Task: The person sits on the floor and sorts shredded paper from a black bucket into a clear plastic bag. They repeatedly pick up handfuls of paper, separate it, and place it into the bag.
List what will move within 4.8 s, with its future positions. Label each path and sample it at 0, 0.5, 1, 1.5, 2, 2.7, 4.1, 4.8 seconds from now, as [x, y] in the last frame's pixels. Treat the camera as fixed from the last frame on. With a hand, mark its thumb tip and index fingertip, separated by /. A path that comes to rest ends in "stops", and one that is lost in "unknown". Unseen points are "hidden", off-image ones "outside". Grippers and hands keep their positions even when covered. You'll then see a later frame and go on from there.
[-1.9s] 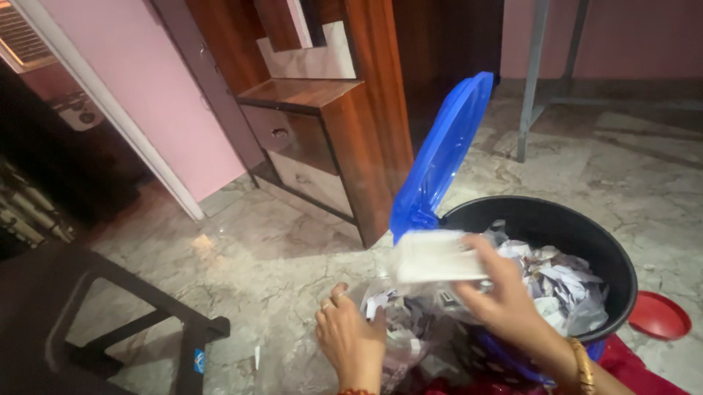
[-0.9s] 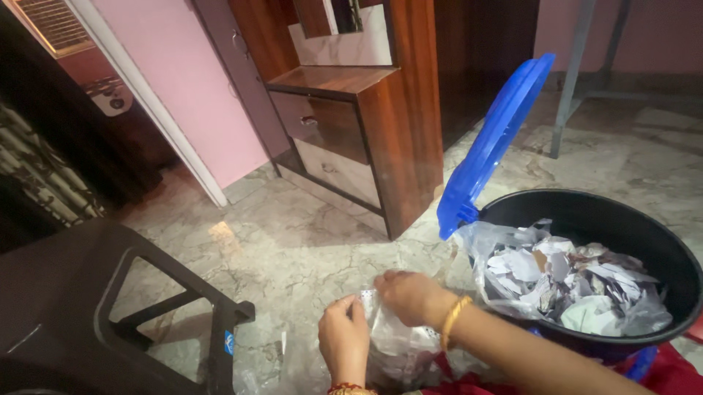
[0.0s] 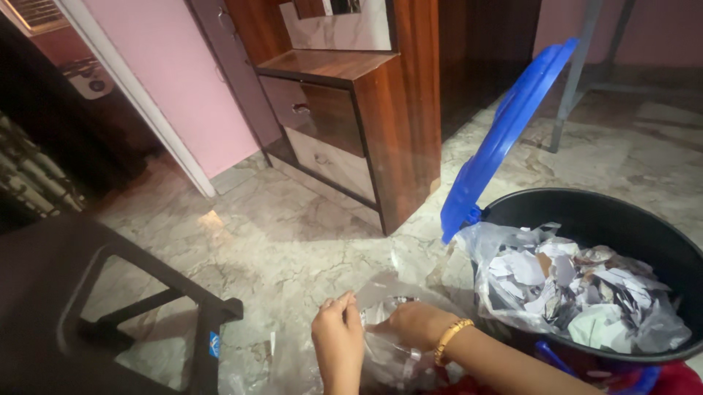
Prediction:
folded white paper: [376, 317] [374, 325] [373, 334] [363, 334] [355, 334] [369, 316] stops
clear plastic bag: [395, 335] [385, 346] [380, 338] [368, 336] [368, 337] [379, 340] [382, 306] [382, 306]
left hand: [350, 302]/[349, 292] [345, 314]/[307, 318] [391, 344]/[412, 356] [363, 345]/[372, 365] [364, 344]/[372, 371] [348, 321]/[321, 323] [550, 199]/[547, 198] [535, 207]/[529, 204]
right hand: [396, 338]/[369, 331] [390, 347]/[361, 325] [404, 334]/[365, 331] [359, 332]/[361, 330] [383, 338]/[359, 326] [387, 318]/[369, 308] [552, 278]/[553, 271] [512, 314]/[503, 281]

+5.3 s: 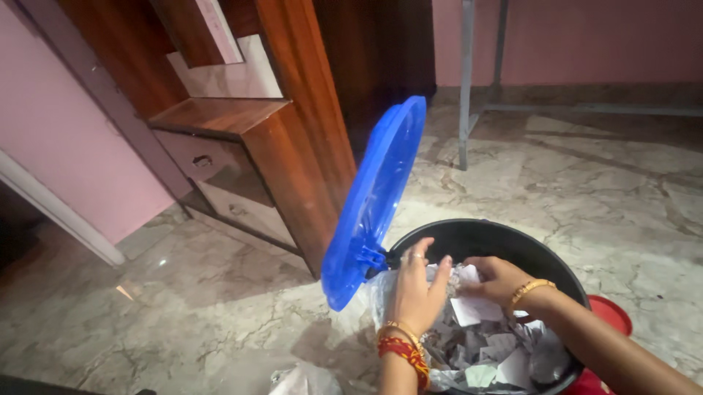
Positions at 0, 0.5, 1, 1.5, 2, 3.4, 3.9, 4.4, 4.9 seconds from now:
bunch of white and brown paper scraps: [467, 291] [462, 284] [450, 279] [442, 280] [437, 278] [456, 273] [436, 274] [448, 280] [434, 264]
left hand: [449, 262]/[430, 238] [454, 294]/[454, 271] [444, 284]/[442, 262] [448, 276]/[445, 270] [423, 272]/[429, 258] [447, 273]/[453, 269] [439, 283]/[433, 262] [438, 275]/[444, 259] [424, 270]/[417, 243]
right hand: [459, 292]/[458, 274] [457, 278]/[459, 269] [463, 279]/[467, 262] [454, 287]/[454, 265] [454, 300]/[470, 276] [460, 274]/[459, 263] [470, 258]/[465, 247] [454, 287]/[454, 275] [471, 286]/[476, 266]

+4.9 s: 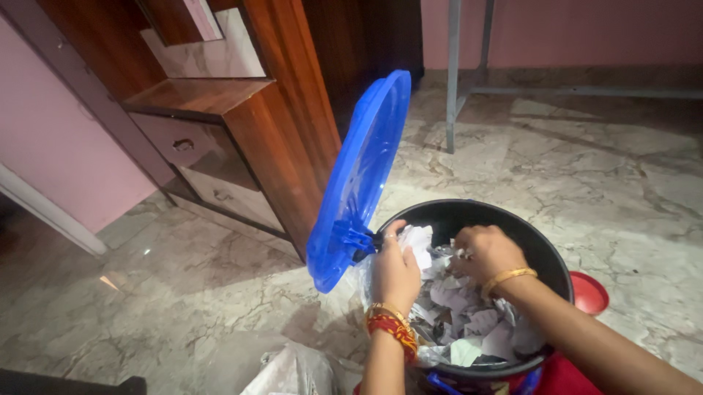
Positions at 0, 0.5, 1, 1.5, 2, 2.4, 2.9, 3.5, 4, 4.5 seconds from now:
bunch of white and brown paper scraps: [415, 246] [404, 245] [405, 246] [399, 239] [399, 240] [403, 246] [412, 253] [432, 258] [425, 256] [426, 253]
left hand: [406, 252]/[399, 225] [395, 249]/[386, 226] [406, 249]/[396, 234] [391, 244]/[389, 225] [391, 245]/[389, 226] [396, 248]/[396, 231] [417, 255]/[416, 244] [428, 262]/[426, 244] [434, 256]/[435, 249] [427, 258]/[426, 240]
right hand: [451, 266]/[457, 247] [421, 265]/[418, 246] [425, 259]/[421, 255] [424, 304]/[424, 285] [422, 310]/[423, 303] [467, 253]/[466, 245] [452, 278]/[432, 265] [467, 256]/[460, 243] [448, 278]/[443, 267] [453, 257]/[444, 247]

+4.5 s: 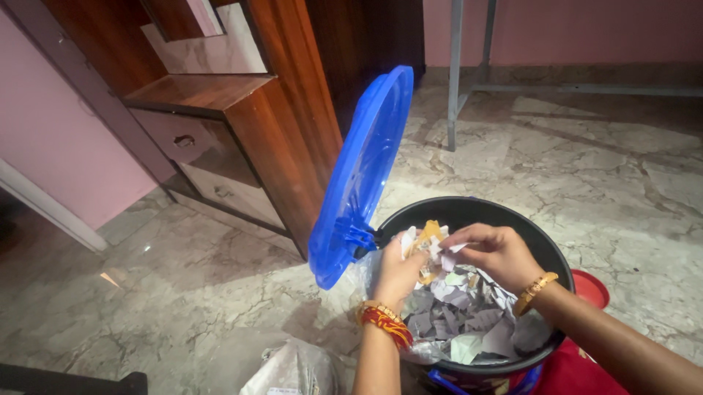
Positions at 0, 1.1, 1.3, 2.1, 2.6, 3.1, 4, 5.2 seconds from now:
bunch of white and brown paper scraps: [426, 248] [405, 240] [402, 235] [414, 255] [423, 250] [420, 243] [436, 250] [437, 251]
left hand: [427, 252]/[426, 234] [406, 246]/[397, 224] [402, 244]/[392, 222] [409, 259]/[403, 234] [421, 255]/[415, 235] [415, 247]/[403, 230] [426, 248]/[417, 230] [439, 254]/[434, 229]
right hand: [454, 252]/[444, 242] [432, 299]/[432, 279] [412, 319]/[412, 296] [478, 238]/[491, 231] [447, 273]/[437, 251] [453, 265]/[444, 248] [456, 246]/[453, 239] [458, 250]/[450, 242]

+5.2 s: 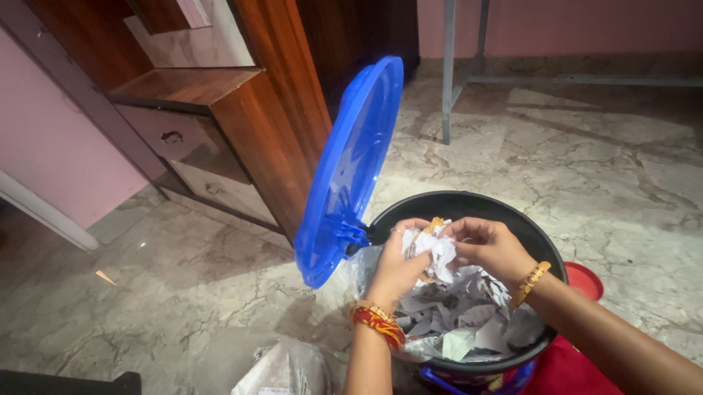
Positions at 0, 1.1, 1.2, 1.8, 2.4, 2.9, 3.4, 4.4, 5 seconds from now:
bunch of white and brown paper scraps: [431, 248] [400, 236] [402, 236] [402, 238] [423, 241] [409, 242] [429, 255] [438, 248] [449, 223]
left hand: [432, 251]/[427, 226] [395, 240]/[385, 220] [396, 240]/[386, 220] [398, 239]/[387, 219] [421, 247]/[420, 221] [414, 244]/[406, 225] [430, 247]/[431, 235] [420, 250]/[422, 230] [337, 328]/[334, 317]
right hand: [451, 247]/[443, 239] [429, 318]/[416, 290] [429, 310]/[429, 300] [452, 265]/[455, 259] [446, 247]/[444, 249] [451, 237]/[448, 233] [440, 251]/[439, 244] [435, 260]/[425, 242] [457, 245]/[439, 215]

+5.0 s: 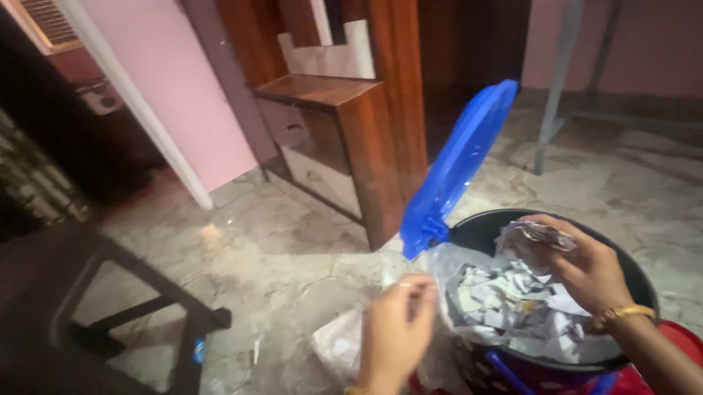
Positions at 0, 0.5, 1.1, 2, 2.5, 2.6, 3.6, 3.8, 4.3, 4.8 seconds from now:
clear plastic bag: [343, 338] [345, 345] [345, 362] [342, 359] [342, 351] [339, 350] [345, 314] stops
bunch of white and brown paper scraps: [535, 240] [375, 308] [328, 329] [327, 335] [338, 323] stops
handful of white and pale green paper scraps: hidden hidden hidden hidden hidden hidden hidden hidden [525, 298] [529, 268]
left hand: [430, 289]/[427, 281] [311, 334]/[305, 330] [300, 343]/[290, 334] [295, 333]/[289, 324] [297, 323]/[290, 318] [296, 321]/[291, 318] [515, 249]/[504, 255] [505, 247]/[495, 255] [508, 248]/[498, 256] [515, 235]/[502, 242]
right hand: [544, 255]/[530, 224] [368, 329]/[348, 297] [335, 356]/[309, 315] [332, 350]/[314, 339] [335, 320]/[327, 314] [346, 316]/[336, 310] [524, 251]/[527, 243] [522, 324]/[521, 260] [532, 320]/[517, 309] [536, 283]/[534, 258]

